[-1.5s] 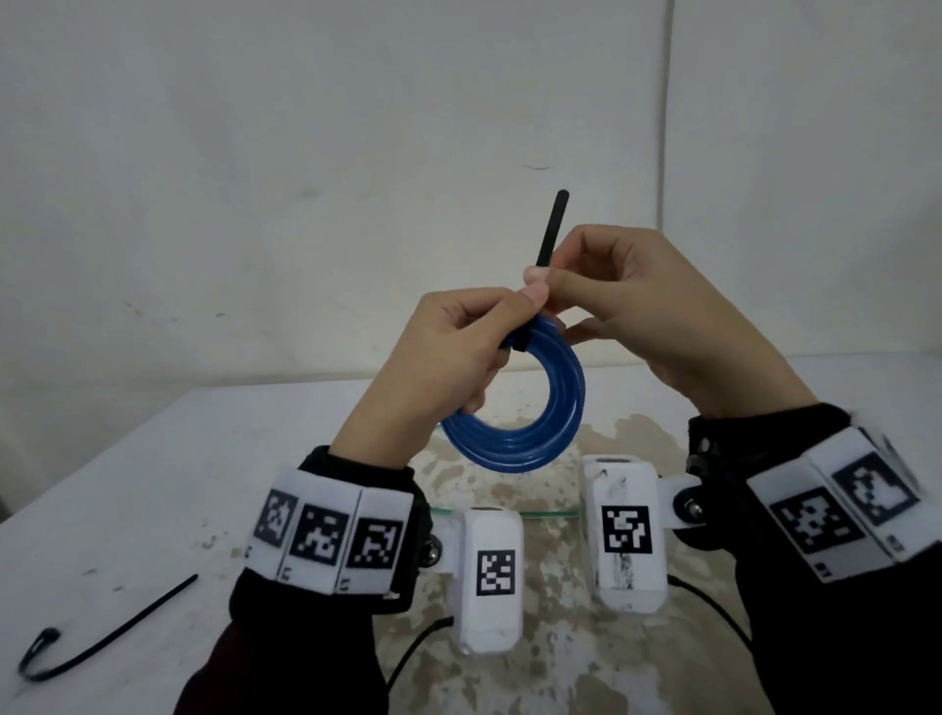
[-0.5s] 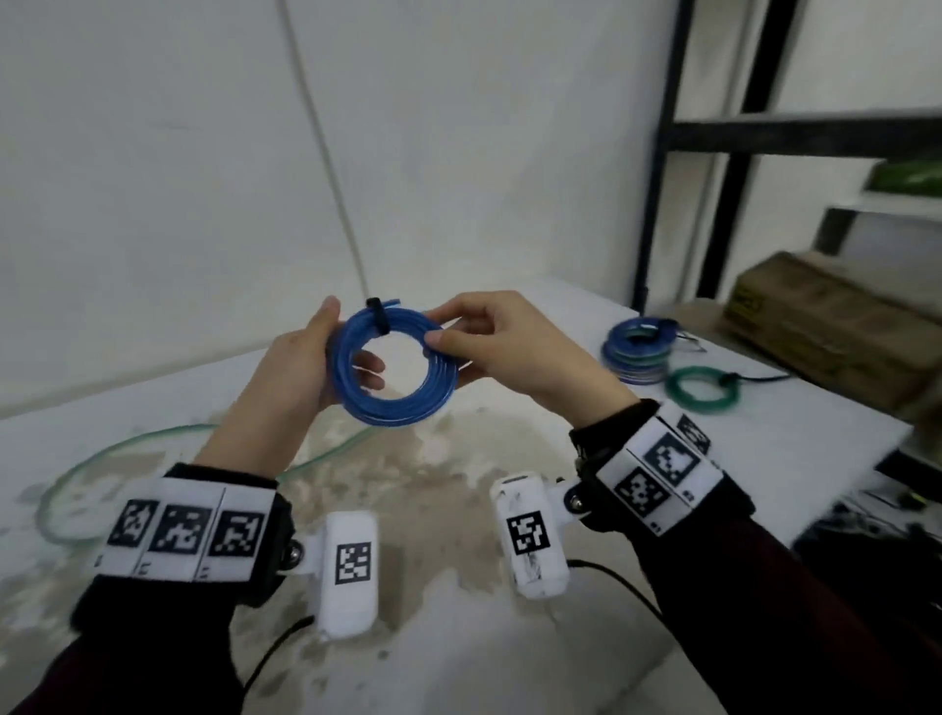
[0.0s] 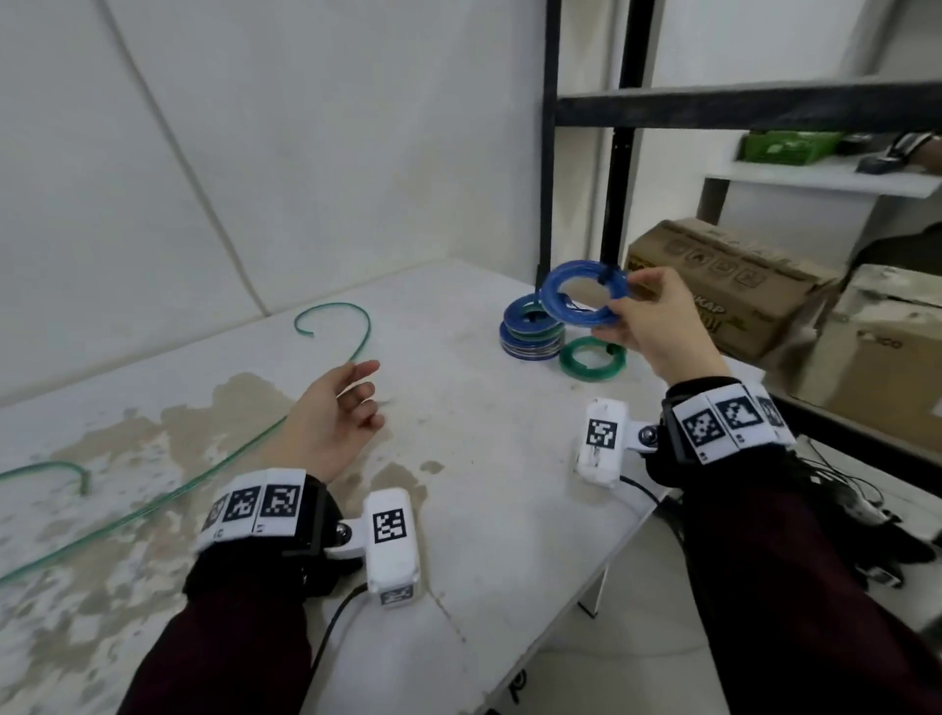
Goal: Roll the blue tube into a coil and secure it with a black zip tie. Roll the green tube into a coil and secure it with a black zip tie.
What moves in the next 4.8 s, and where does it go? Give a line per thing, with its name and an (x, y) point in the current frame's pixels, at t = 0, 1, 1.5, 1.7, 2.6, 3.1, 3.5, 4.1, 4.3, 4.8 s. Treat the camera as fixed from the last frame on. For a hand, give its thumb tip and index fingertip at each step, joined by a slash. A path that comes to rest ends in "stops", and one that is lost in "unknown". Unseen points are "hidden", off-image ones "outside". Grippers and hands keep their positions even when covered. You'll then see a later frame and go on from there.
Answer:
blue tube coil with black zip tie: (584, 293) (590, 343) (590, 343) (590, 343) (590, 343) (590, 343) hidden hidden hidden hidden
green tube: (155, 504) (155, 504) (155, 504) (155, 504) (164, 508) (250, 456) (157, 330) (194, 369) (205, 366) (205, 359)
left hand: (355, 367)/(375, 367) (329, 397)/(347, 395) (327, 395)/(332, 405) (323, 391)/(334, 400) (321, 402)/(341, 397) (238, 322)/(269, 344) outside outside outside outside
right hand: (610, 306)/(628, 282) (422, 319)/(421, 324) (343, 348)/(360, 368) (360, 347)/(360, 346) (359, 354)/(361, 360) (271, 238)/(256, 244) (105, 192)/(66, 195) (82, 216)/(91, 252) (53, 270)/(39, 226) (56, 226)/(9, 259)

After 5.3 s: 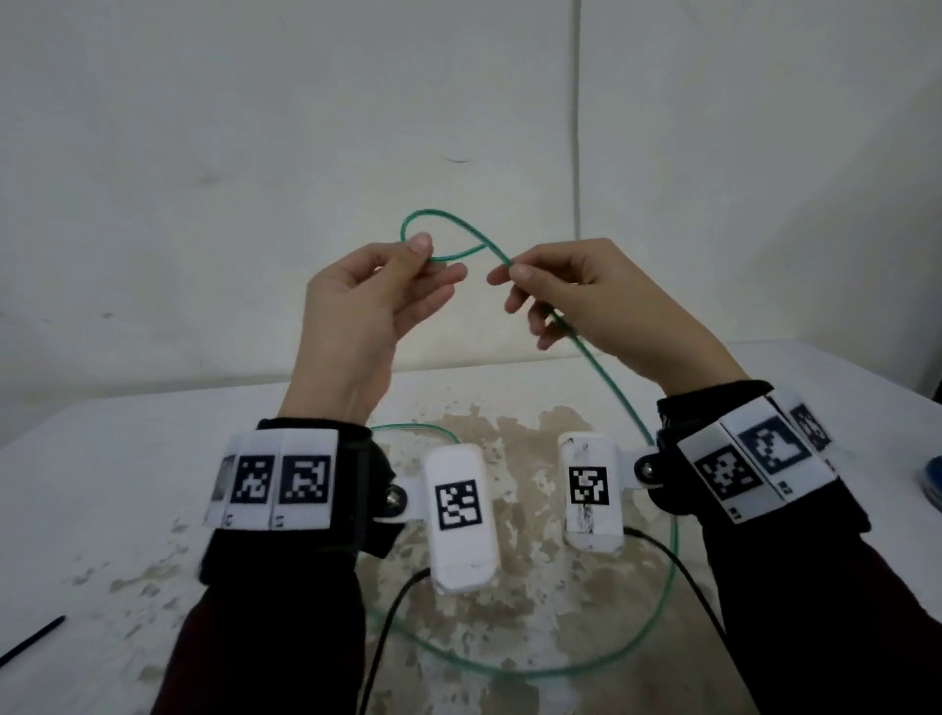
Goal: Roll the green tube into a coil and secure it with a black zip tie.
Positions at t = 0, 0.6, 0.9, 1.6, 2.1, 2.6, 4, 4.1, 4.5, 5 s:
green tube: (636, 420) (585, 405) (628, 405) (647, 414) (603, 402) (587, 408) (564, 395) (565, 395) (531, 346) (524, 348)
left hand: (423, 238)/(432, 255) (486, 229)/(504, 283) (498, 254)/(506, 313) (495, 304)/(486, 336) (472, 252)/(479, 290) (438, 257)/(453, 305) (453, 256)/(451, 304) (453, 271)/(463, 306) (455, 277)/(466, 322) (470, 259)/(472, 308)
right hand: (514, 270)/(492, 286) (501, 230)/(482, 260) (510, 269)/(501, 314) (511, 277)/(509, 312) (492, 260)/(503, 307) (480, 269)/(481, 318) (483, 255)/(484, 302) (482, 262)/(485, 307) (489, 259)/(503, 313) (490, 253)/(492, 309)

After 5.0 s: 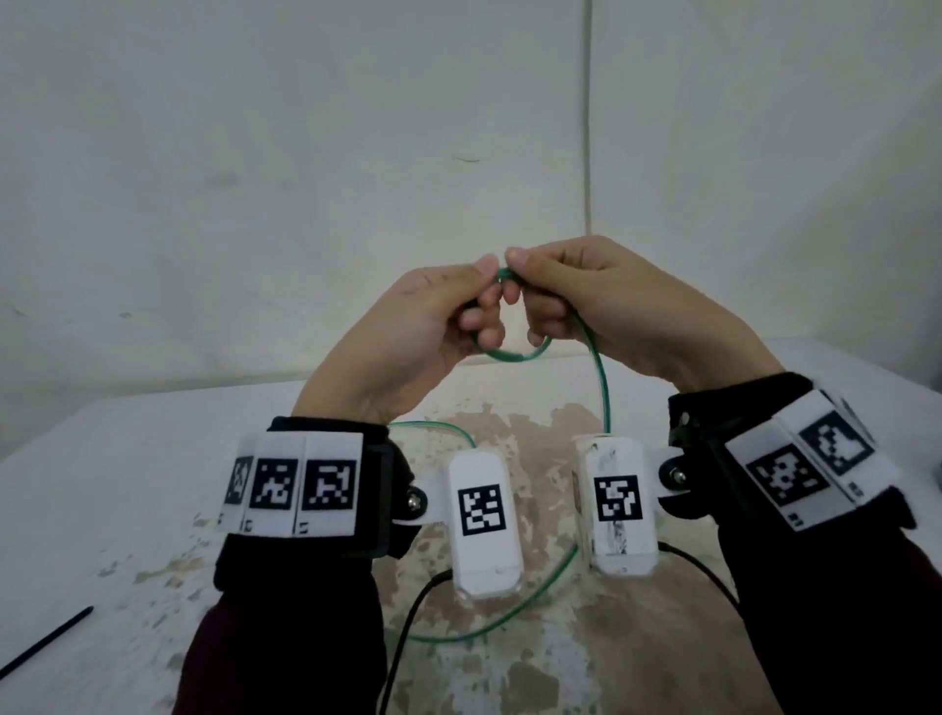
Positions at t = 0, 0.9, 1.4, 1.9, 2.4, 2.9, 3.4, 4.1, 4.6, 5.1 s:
green tube: (542, 343) (525, 317) (527, 323) (508, 300) (498, 316) (492, 324) (485, 295) (536, 290) (508, 291) (501, 299)
left hand: (488, 256)/(492, 304) (476, 235)/(478, 280) (482, 234)/(479, 288) (454, 229)/(461, 272) (477, 237)/(482, 299) (474, 248)/(481, 310) (448, 210)/(448, 276) (513, 277)/(516, 278) (470, 239)/(475, 282) (467, 230)/(473, 279)
right hand: (508, 250)/(510, 305) (517, 227)/(506, 284) (513, 230)/(518, 287) (523, 235)/(505, 289) (502, 257)/(490, 302) (490, 257)/(487, 304) (505, 233)/(500, 279) (541, 214)/(544, 266) (522, 229)/(521, 277) (514, 230)/(503, 285)

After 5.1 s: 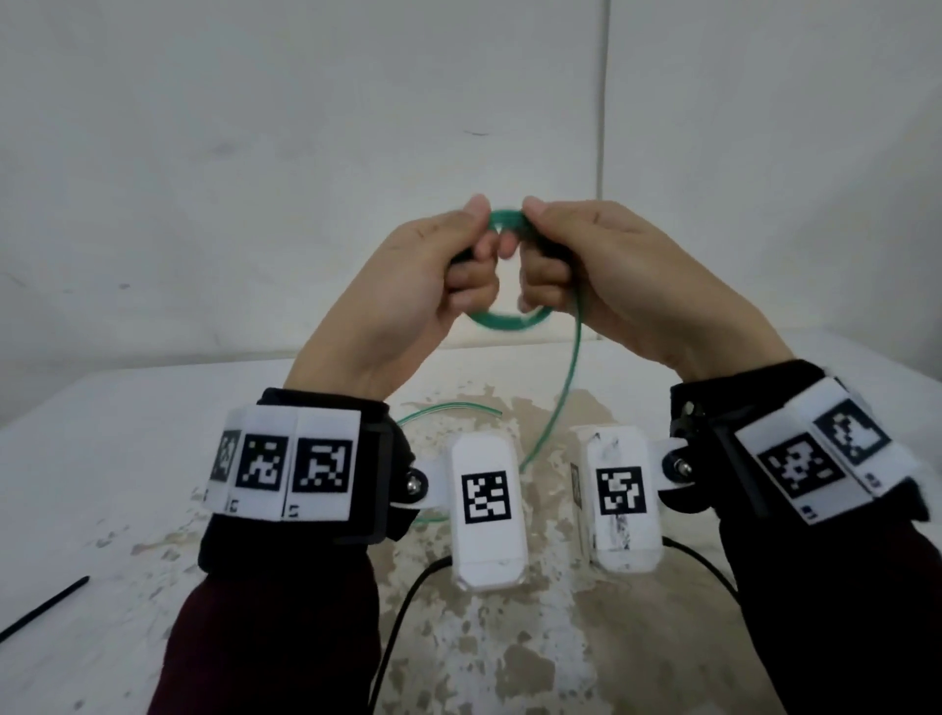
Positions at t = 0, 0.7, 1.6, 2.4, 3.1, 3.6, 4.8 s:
green tube: (509, 274) (502, 253) (508, 280) (504, 289) (505, 285) (508, 286) (498, 248)
left hand: (476, 199)/(481, 251) (458, 185)/(466, 241) (486, 205)/(481, 270) (491, 212)/(490, 276) (496, 196)/(477, 268) (487, 219)/(482, 271) (461, 181)/(466, 238)
right hand: (526, 200)/(512, 258) (534, 193)/(504, 243) (521, 204)/(521, 261) (511, 205)/(518, 266) (523, 203)/(534, 264) (519, 206)/(522, 265) (541, 185)/(514, 238)

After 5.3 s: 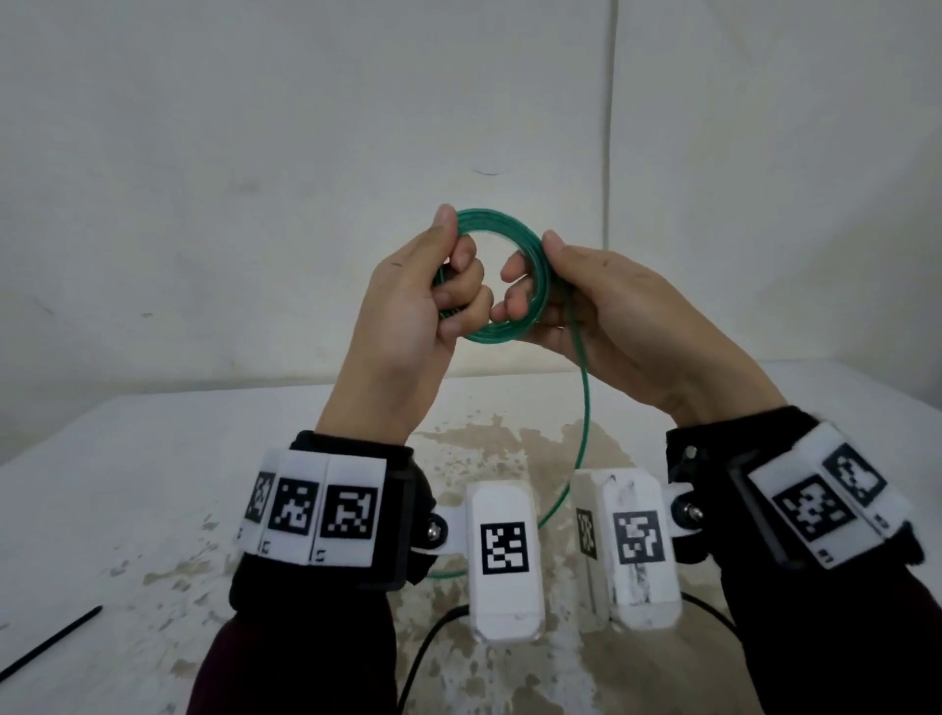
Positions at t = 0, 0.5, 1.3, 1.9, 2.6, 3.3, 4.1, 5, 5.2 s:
green tube: (490, 277) (500, 287) (510, 315) (504, 325) (507, 321) (495, 306) (500, 295) (510, 347) (499, 309)
left hand: (450, 212)/(458, 272) (469, 228)/(463, 285) (490, 245)/(495, 306) (485, 251)/(491, 313) (492, 245)/(491, 313) (470, 240)/(460, 293) (465, 231)/(469, 288) (500, 279)/(492, 330) (464, 241)/(468, 297)
right hand: (546, 233)/(503, 278) (542, 238)/(507, 285) (536, 241)/(530, 295) (525, 245)/(508, 309) (535, 245)/(525, 303) (535, 253)/(494, 295) (540, 246)/(499, 280) (521, 262)/(511, 314) (538, 253)/(504, 278)

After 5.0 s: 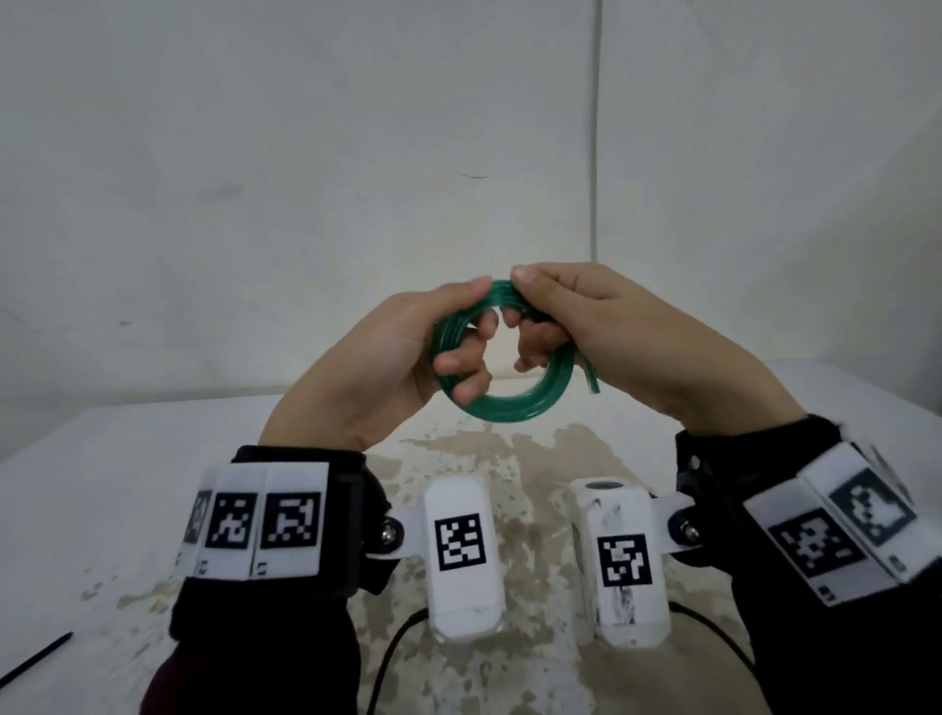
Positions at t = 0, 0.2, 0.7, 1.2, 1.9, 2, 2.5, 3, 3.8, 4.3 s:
green tube: (502, 351) (490, 312) (519, 322) (453, 336) (20, 637) outside (139, 536) (406, 368) (416, 367) (425, 363)
black zip tie: (22, 668) (22, 668) (22, 668) (22, 668) (22, 668) outside (153, 449) (375, 328) (436, 332) (443, 336)
left hand: (490, 281)/(484, 333) (453, 242)/(458, 300) (492, 246)/(503, 312) (428, 249)/(437, 316) outside outside outside/(7, 465) (313, 272)/(295, 264) (390, 278)/(380, 289) (402, 282)/(410, 317)
right hand: (512, 264)/(503, 318) (529, 254)/(495, 280) (537, 242)/(532, 302) (484, 268)/(464, 320) (50, 516)/(30, 604) (20, 537)/(0, 630) (141, 431)/(150, 507) (405, 268)/(421, 339) (410, 291)/(431, 347) (407, 287)/(428, 345)

